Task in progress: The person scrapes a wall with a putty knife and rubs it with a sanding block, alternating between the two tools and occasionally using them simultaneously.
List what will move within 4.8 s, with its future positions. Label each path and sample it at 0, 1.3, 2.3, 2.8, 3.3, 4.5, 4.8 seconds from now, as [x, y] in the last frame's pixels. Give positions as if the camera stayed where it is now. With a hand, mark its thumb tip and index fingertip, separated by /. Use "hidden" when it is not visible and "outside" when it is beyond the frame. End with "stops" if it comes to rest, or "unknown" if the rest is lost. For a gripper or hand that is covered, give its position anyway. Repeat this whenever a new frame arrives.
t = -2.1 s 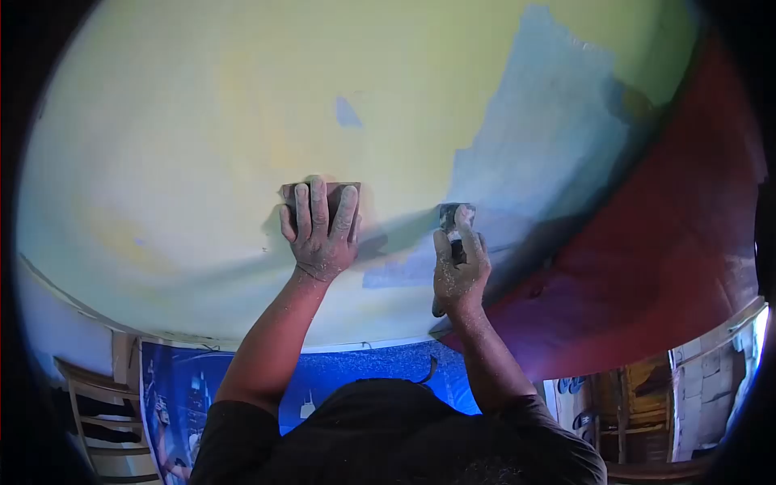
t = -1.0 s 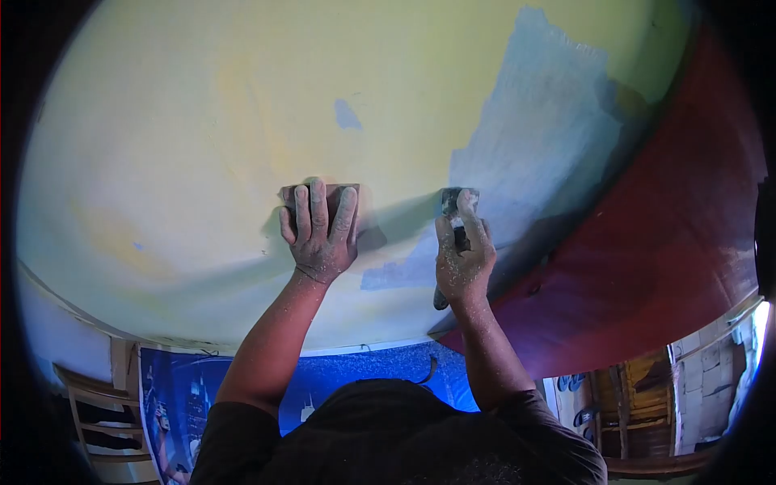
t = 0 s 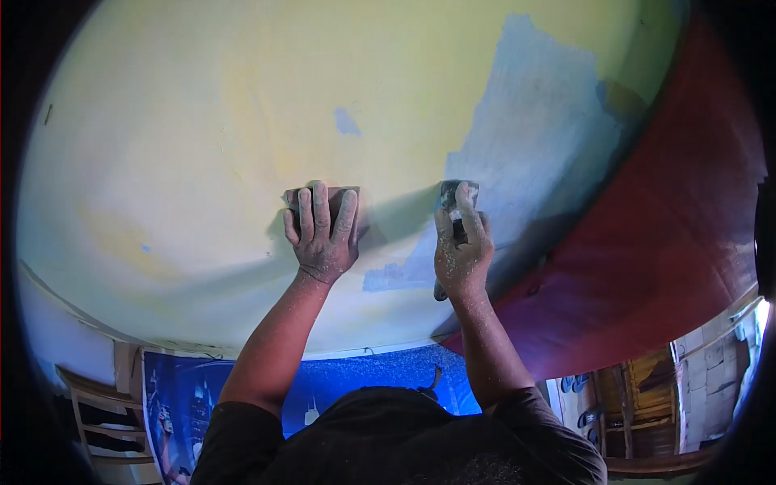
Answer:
metal putty knife: [456, 219] [459, 203] [453, 229] [454, 228] [459, 206] [498, 264] [524, 195]
folded sandpaper pad: [323, 205] [324, 205] [324, 205] [323, 205] [323, 206] [343, 188] outside
left hand: [353, 220]/[347, 192] [349, 218]/[351, 193] [353, 220]/[348, 192] [354, 218]/[348, 191] [352, 219]/[347, 191] [363, 205]/[360, 170] outside
right hand: [441, 215]/[459, 185] [444, 198]/[464, 166] [440, 226]/[456, 198] [440, 222]/[456, 194] [442, 204]/[462, 172] [483, 268]/[506, 228] [507, 196]/[536, 152]

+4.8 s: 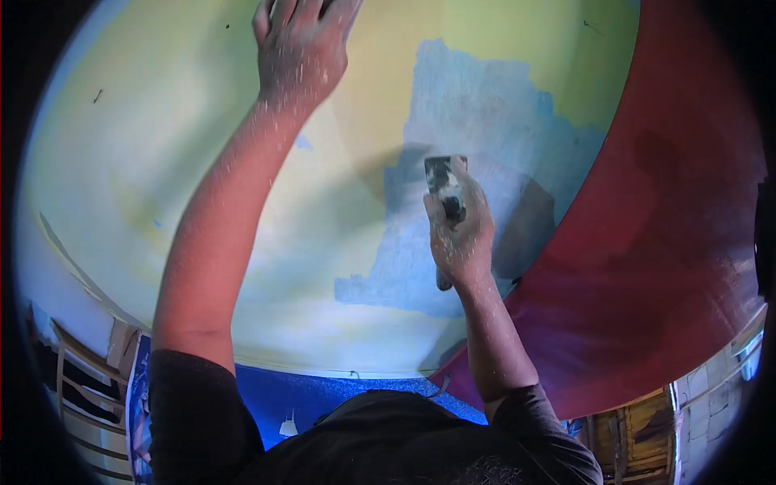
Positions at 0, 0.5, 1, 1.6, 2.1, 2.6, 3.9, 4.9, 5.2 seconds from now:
metal putty knife: [450, 199] [431, 161] [429, 152] [425, 153] [426, 146] [429, 165] [431, 143] [410, 254] [394, 333]
folded sandpaper pad: [318, 6] [368, 25] [365, 24] [359, 33] [358, 41] hidden hidden [382, 201] [381, 302]
left hand: [336, 19]/outside [393, 72]/[407, 24] [392, 69]/[400, 18] [386, 73]/[400, 26] [386, 82]/[396, 35] unknown
right hand: [434, 200]/[459, 159] [418, 163]/[434, 132] [415, 153]/[429, 123] [411, 149]/[427, 118] [412, 147]/[427, 118] [414, 161]/[430, 130] [420, 143]/[431, 109] [400, 253]/[401, 248] [384, 337]/[384, 329]

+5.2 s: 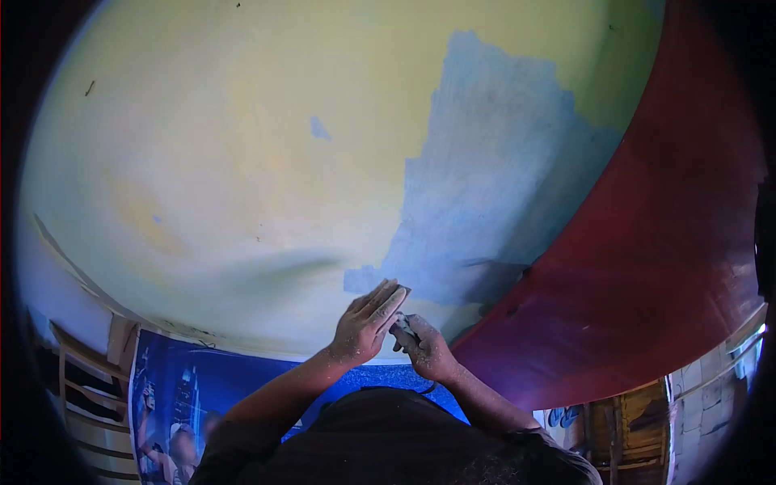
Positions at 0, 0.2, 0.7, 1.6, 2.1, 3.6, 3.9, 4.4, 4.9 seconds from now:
metal putty knife: [405, 327] [406, 322] [424, 315] [403, 316] [398, 317] [404, 302] [392, 306] stops
folded sandpaper pad: [393, 297] [390, 311] [396, 322] [386, 315] [389, 304] [394, 299] [391, 295] stops
left hand: [395, 318]/[403, 291] [392, 318]/[395, 293] [392, 313]/[397, 303] [378, 304]/[389, 305] [378, 297]/[392, 299] [382, 301]/[401, 287] [375, 299]/[399, 289] [374, 293]/[399, 289] [372, 291]/[398, 291]
right hand: [395, 331]/[394, 323] [400, 329]/[403, 323] [411, 316]/[424, 313] [401, 320]/[416, 321] [396, 318]/[409, 318] [400, 313]/[404, 296] [393, 319]/[396, 299] [389, 320]/[393, 299] [394, 316]/[395, 301]

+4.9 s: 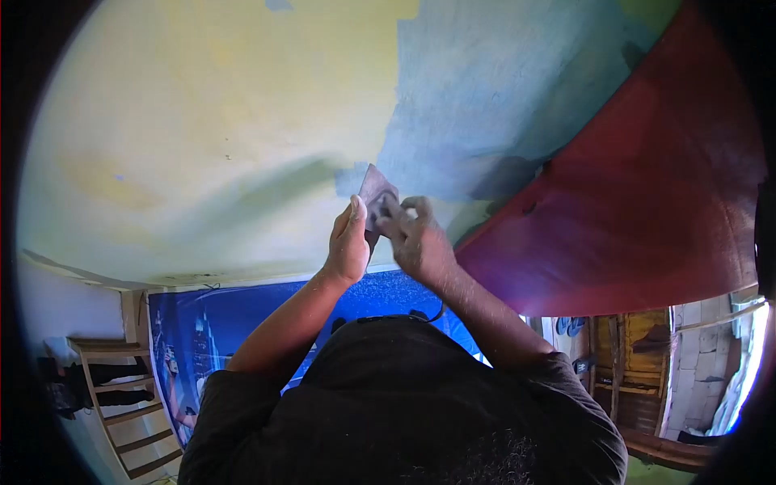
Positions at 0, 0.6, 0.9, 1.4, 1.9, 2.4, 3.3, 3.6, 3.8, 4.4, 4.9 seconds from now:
metal putty knife: [387, 209] [401, 215] [396, 208] [394, 208] [389, 216] [390, 215] [443, 51] [441, 47] [439, 31] [431, 36] [429, 48]
folded sandpaper pad: [377, 196] [379, 201] [378, 198] [380, 194] [380, 194] [376, 201] outside outside outside outside outside
left hand: [355, 198]/[387, 193] [356, 196]/[390, 190] [355, 195]/[387, 187] [354, 192]/[390, 191] [354, 192]/[390, 189] [350, 200]/[389, 197] [333, 14]/outside [341, 18]/outside [344, 14]/outside [368, 13]/outside [350, 15]/outside
right hand: [385, 226]/[386, 206] [402, 207]/[412, 199] [395, 222]/[406, 200] [386, 222]/[397, 201] [381, 229]/[390, 206] [384, 226]/[394, 203] [425, 49]/[459, 8] [420, 43]/[449, 10] [417, 30]/outside [412, 38]/[440, 1] [409, 46]/[432, 9]

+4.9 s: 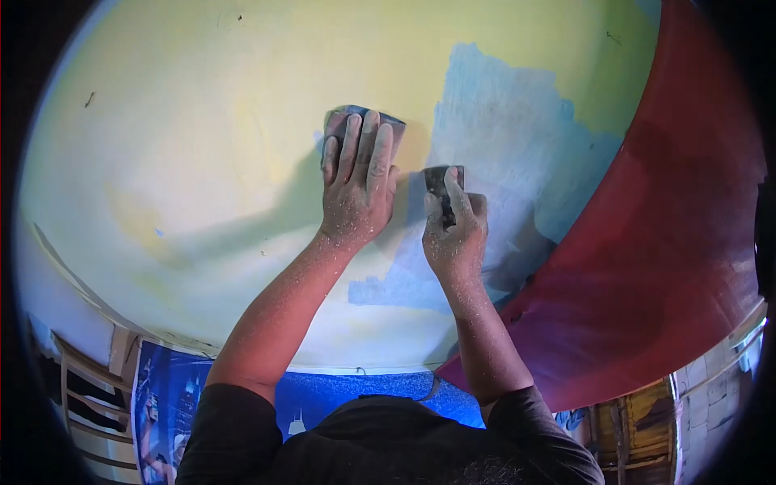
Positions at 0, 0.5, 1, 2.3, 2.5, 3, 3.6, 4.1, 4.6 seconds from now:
metal putty knife: [445, 200] [440, 173] [453, 189] [429, 222] [425, 220] [426, 221] [426, 219] [441, 237] [448, 245]
folded sandpaper pad: [364, 136] [380, 132] [383, 196] [428, 257] [429, 259] [427, 260] [429, 264] [421, 296] [378, 321]
left hand: [395, 170]/[385, 126] [377, 169]/[404, 140] [378, 215]/[386, 189] [424, 246]/[421, 250] [422, 245]/[419, 246] [422, 245]/[416, 249] [426, 243]/[418, 258] [432, 267]/[419, 290] [378, 322]/[375, 311]
right hand: [431, 198]/[450, 169] [429, 175]/[444, 141] [442, 193]/[460, 155] [551, 361]/[547, 359] [524, 377]/[529, 362] [510, 377]/[518, 357] [524, 330]/[539, 305] [444, 256]/[457, 224] [435, 253]/[457, 215]

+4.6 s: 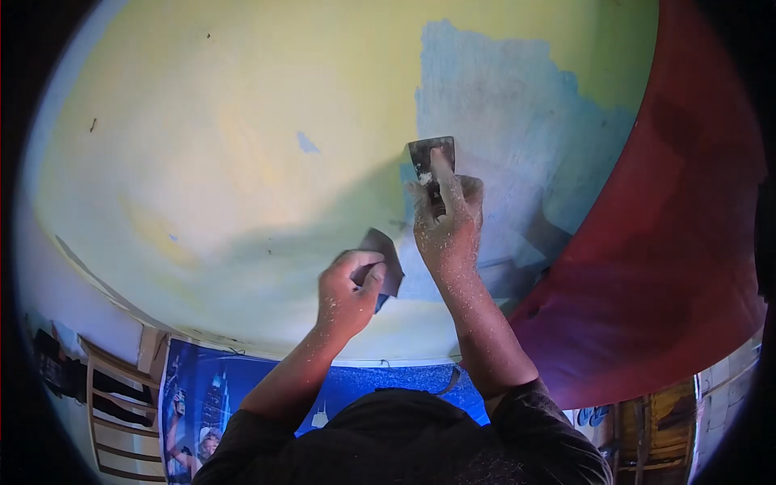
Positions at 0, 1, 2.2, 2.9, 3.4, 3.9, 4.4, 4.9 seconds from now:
metal putty knife: [433, 182] [426, 182] [423, 175] [422, 175] [419, 176] [421, 165] [420, 164] [421, 146]
folded sandpaper pad: [380, 267] [341, 115] stops
left hand: [378, 267]/[376, 258] [348, 144]/[368, 120] stops
right hand: [423, 193]/[437, 153] [415, 187]/[426, 152] [413, 178]/[425, 143] [410, 177]/[423, 141] [408, 175]/[420, 141] [410, 169]/[422, 136] [410, 168]/[421, 135] [413, 150]/[423, 116]

